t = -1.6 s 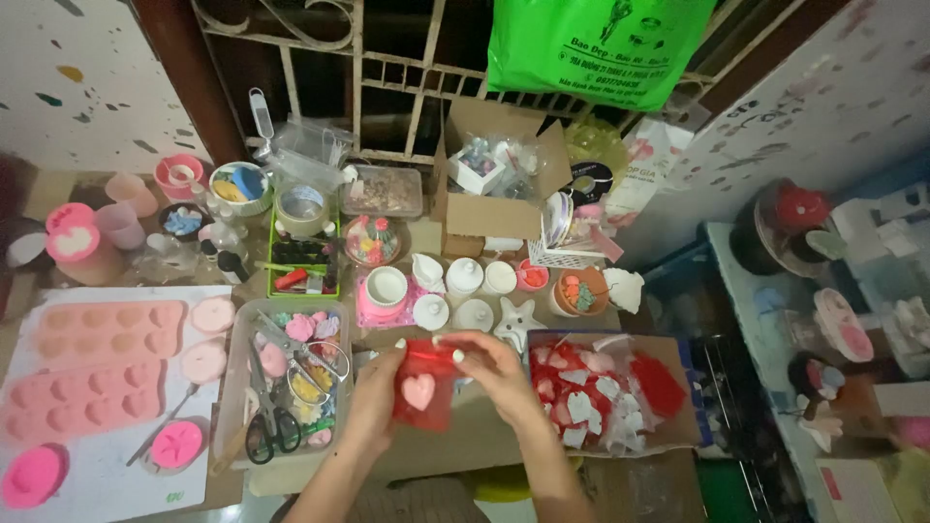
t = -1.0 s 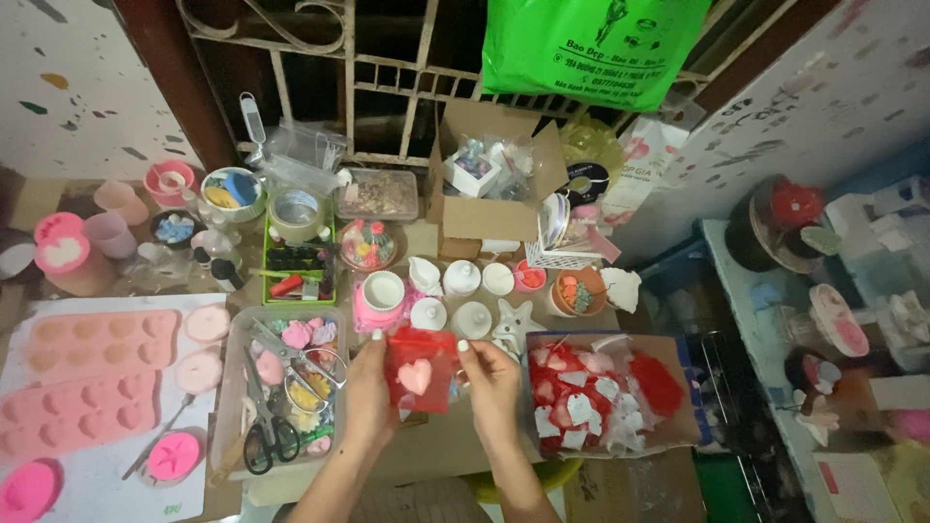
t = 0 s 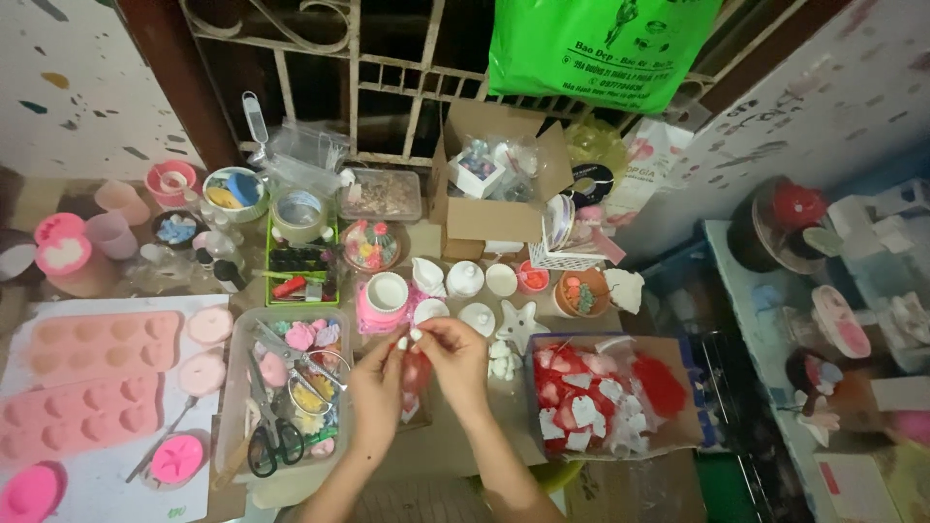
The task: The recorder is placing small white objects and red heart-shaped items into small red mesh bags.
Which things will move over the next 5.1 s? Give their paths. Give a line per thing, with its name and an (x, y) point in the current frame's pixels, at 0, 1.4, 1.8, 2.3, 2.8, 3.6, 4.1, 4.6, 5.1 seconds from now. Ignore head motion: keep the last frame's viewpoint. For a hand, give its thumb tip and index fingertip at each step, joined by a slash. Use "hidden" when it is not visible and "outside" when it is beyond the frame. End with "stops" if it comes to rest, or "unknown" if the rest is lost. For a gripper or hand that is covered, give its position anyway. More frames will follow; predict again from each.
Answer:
red mesh bag containing a heart: (414, 375) (409, 335) (406, 337) (410, 337) (417, 338) (410, 343) (417, 336) (437, 342) (430, 364)
left hand: (398, 351)/(402, 329) (396, 303)/(399, 296) (390, 306)/(393, 297) (396, 309)/(403, 301) (384, 310)/(391, 304) (392, 289)/(399, 286) (426, 361)/(410, 268) (418, 353)/(405, 261) (412, 333)/(419, 316)
right hand: (420, 336)/(419, 328) (430, 318)/(418, 301) (423, 327)/(419, 314) (423, 313)/(430, 301) (443, 299)/(437, 292) (453, 317)/(435, 325) (479, 307)/(459, 323) (490, 319)/(469, 336) (473, 327)/(457, 333)

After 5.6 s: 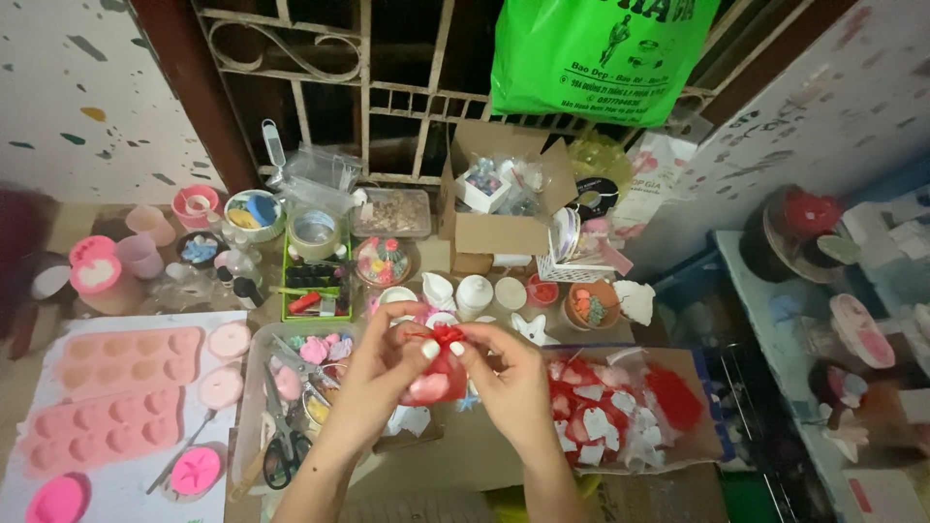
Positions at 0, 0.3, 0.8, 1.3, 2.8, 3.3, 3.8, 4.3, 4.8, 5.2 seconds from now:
red mesh bag containing a heart: (436, 375) (431, 374) (432, 377) (423, 376) (427, 376) (419, 379) (421, 377) (438, 380) (419, 398) (402, 405)
left hand: (430, 349)/(425, 311) (430, 360)/(411, 320) (419, 348)/(432, 339) (427, 350)/(417, 330) (410, 335)/(413, 339) (383, 332)/(386, 343) (372, 337)/(377, 347) (412, 341)/(413, 337) (408, 351)/(420, 336) (415, 352)/(423, 347)
right hand: (459, 346)/(457, 327) (459, 347)/(457, 337) (468, 330)/(465, 329) (455, 353)/(456, 349) (464, 357)/(463, 346) (486, 359)/(487, 352) (502, 351)/(506, 345) (507, 334)/(505, 330) (477, 334)/(471, 330) (424, 348)/(418, 339)

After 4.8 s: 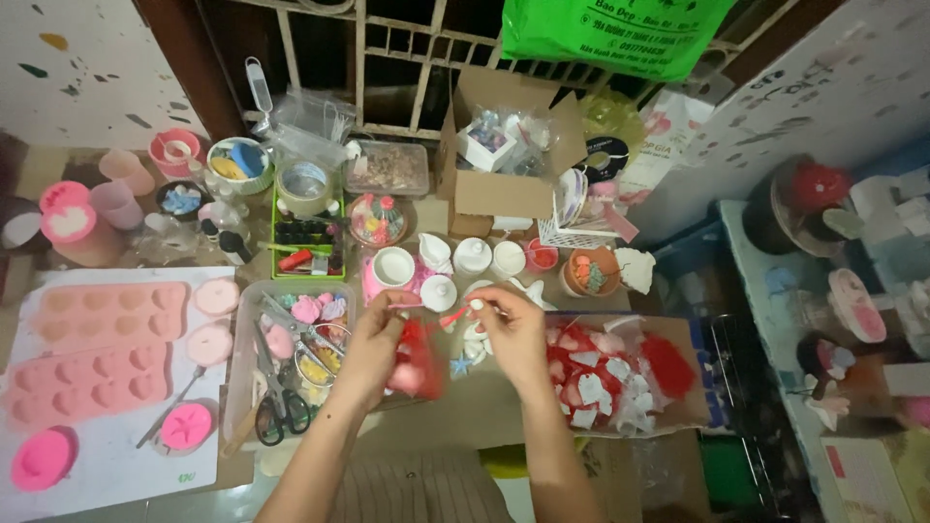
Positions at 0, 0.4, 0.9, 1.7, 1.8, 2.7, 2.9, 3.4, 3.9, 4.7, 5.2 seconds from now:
red mesh bag containing a heart: (414, 366) (397, 372) (370, 385) (341, 380) (340, 379) (326, 368) (324, 370) (372, 378) (391, 377) (402, 374) (407, 380)
white paper tag: hidden hidden hidden hidden hidden (393, 364) (398, 359) (400, 345) (419, 344) (423, 347) (447, 322)
left hand: (404, 318)/(416, 302) (411, 319)/(418, 314) (374, 344)/(376, 318) (339, 345)/(349, 346) (333, 342)/(342, 342) (309, 326)/(321, 325) (312, 323)/(325, 325) (381, 331)/(394, 331) (400, 333)/(411, 332) (409, 330)/(417, 331) (411, 340)/(421, 315)
right hand: (475, 303)/(469, 298) (420, 314)/(414, 305) (400, 303)/(411, 293) (349, 337)/(360, 328) (367, 333)/(375, 322) (393, 373)/(395, 362) (395, 352)/(398, 340) (419, 343)/(419, 332) (436, 342)/(435, 332) (424, 335)/(427, 325) (454, 308)/(456, 305)

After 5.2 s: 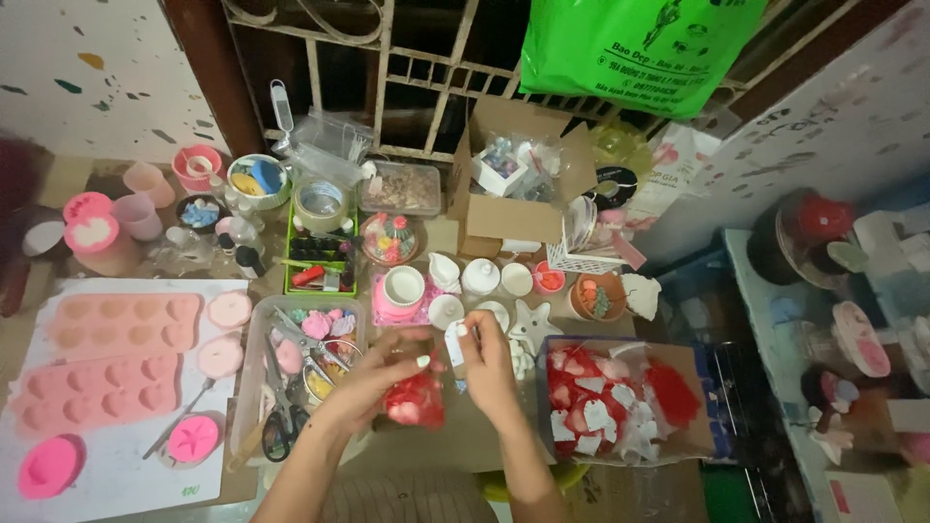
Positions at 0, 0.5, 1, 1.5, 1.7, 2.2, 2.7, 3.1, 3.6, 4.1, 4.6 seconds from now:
red mesh bag containing a heart: (414, 401) (412, 391) (427, 375) (435, 376) (436, 378) (440, 383) (442, 388) (440, 370) (440, 369) (438, 368) (430, 366)
white paper tag: (455, 344) (468, 344) (443, 362) (437, 360) (440, 359) (451, 377) (456, 375) (459, 374) hidden hidden hidden
left hand: (420, 361)/(430, 336) (413, 372)/(422, 349) (435, 364)/(429, 352) (425, 358)/(420, 357) (425, 356)/(409, 339) (445, 363)/(435, 358) (442, 378)/(444, 363) (442, 360)/(439, 323) (436, 332)/(441, 328) (428, 331)/(431, 332) (416, 330)/(423, 329)
right hand: (463, 330)/(464, 327) (476, 329)/(477, 328) (454, 347)/(455, 342) (483, 349)/(480, 348) (476, 348)/(475, 343) (463, 358)/(457, 347) (448, 384)/(437, 369) (458, 343)/(453, 338) (454, 340)/(451, 336) (454, 351)/(443, 332) (426, 386)/(422, 362)

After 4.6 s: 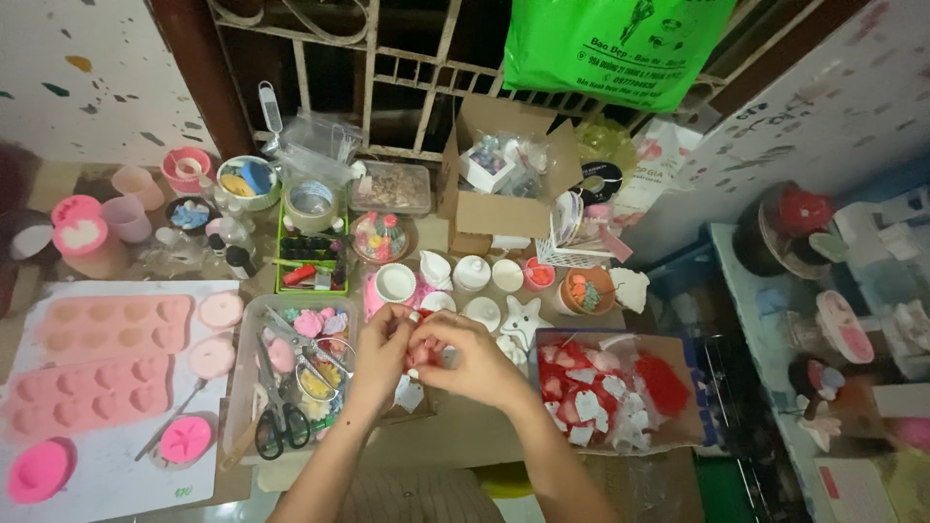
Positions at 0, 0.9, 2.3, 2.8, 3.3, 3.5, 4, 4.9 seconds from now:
white paper tag: hidden hidden hidden (442, 329) (447, 342) (449, 348) (455, 361) (443, 352)
left hand: (409, 320)/(415, 319) (409, 323)/(417, 324) (401, 321)/(410, 318) (378, 308)/(383, 306) (387, 312)/(389, 307) (396, 320)/(399, 315) (420, 348)/(410, 313) (401, 317)/(407, 316)
right hand: (419, 371)/(415, 348) (435, 327)/(430, 321) (432, 342)/(429, 333) (454, 360)/(457, 355) (450, 371)/(449, 362) (445, 367)/(447, 364) (457, 354)/(454, 344) (448, 356)/(448, 351)

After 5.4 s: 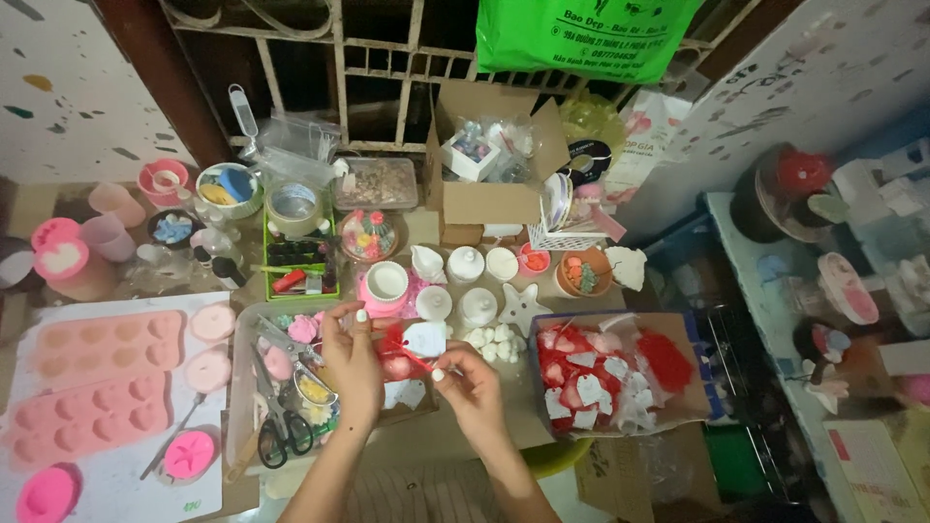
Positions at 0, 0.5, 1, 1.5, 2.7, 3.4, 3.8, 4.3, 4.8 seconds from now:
red mesh bag containing a heart: (400, 357) (402, 366) (432, 380) (524, 391) hidden hidden hidden hidden hidden
white paper tag: (424, 338) (425, 344) (457, 353) (537, 360) hidden hidden hidden hidden hidden
red mesh bag: hidden hidden hidden hidden (651, 329) (402, 382) (402, 367) (419, 354) (423, 373)
small white heart: hidden hidden hidden hidden hidden hidden (467, 333) (442, 333) (432, 334)
left hand: (360, 312)/(361, 304) (358, 313)/(356, 305) (387, 318)/(387, 313) (471, 348)/(473, 339) (473, 361)/(478, 354) (410, 378)/(407, 375) (410, 371)/(404, 358) (425, 367)/(415, 358) (418, 342)/(431, 345)
right hand: (435, 372)/(439, 370) (443, 382)/(445, 382) (480, 387)/(477, 388) (510, 400)/(526, 377) (652, 334)/(659, 339) (470, 344)/(479, 329) (467, 337)/(474, 329) (451, 345)/(455, 327) (439, 329)/(433, 319)

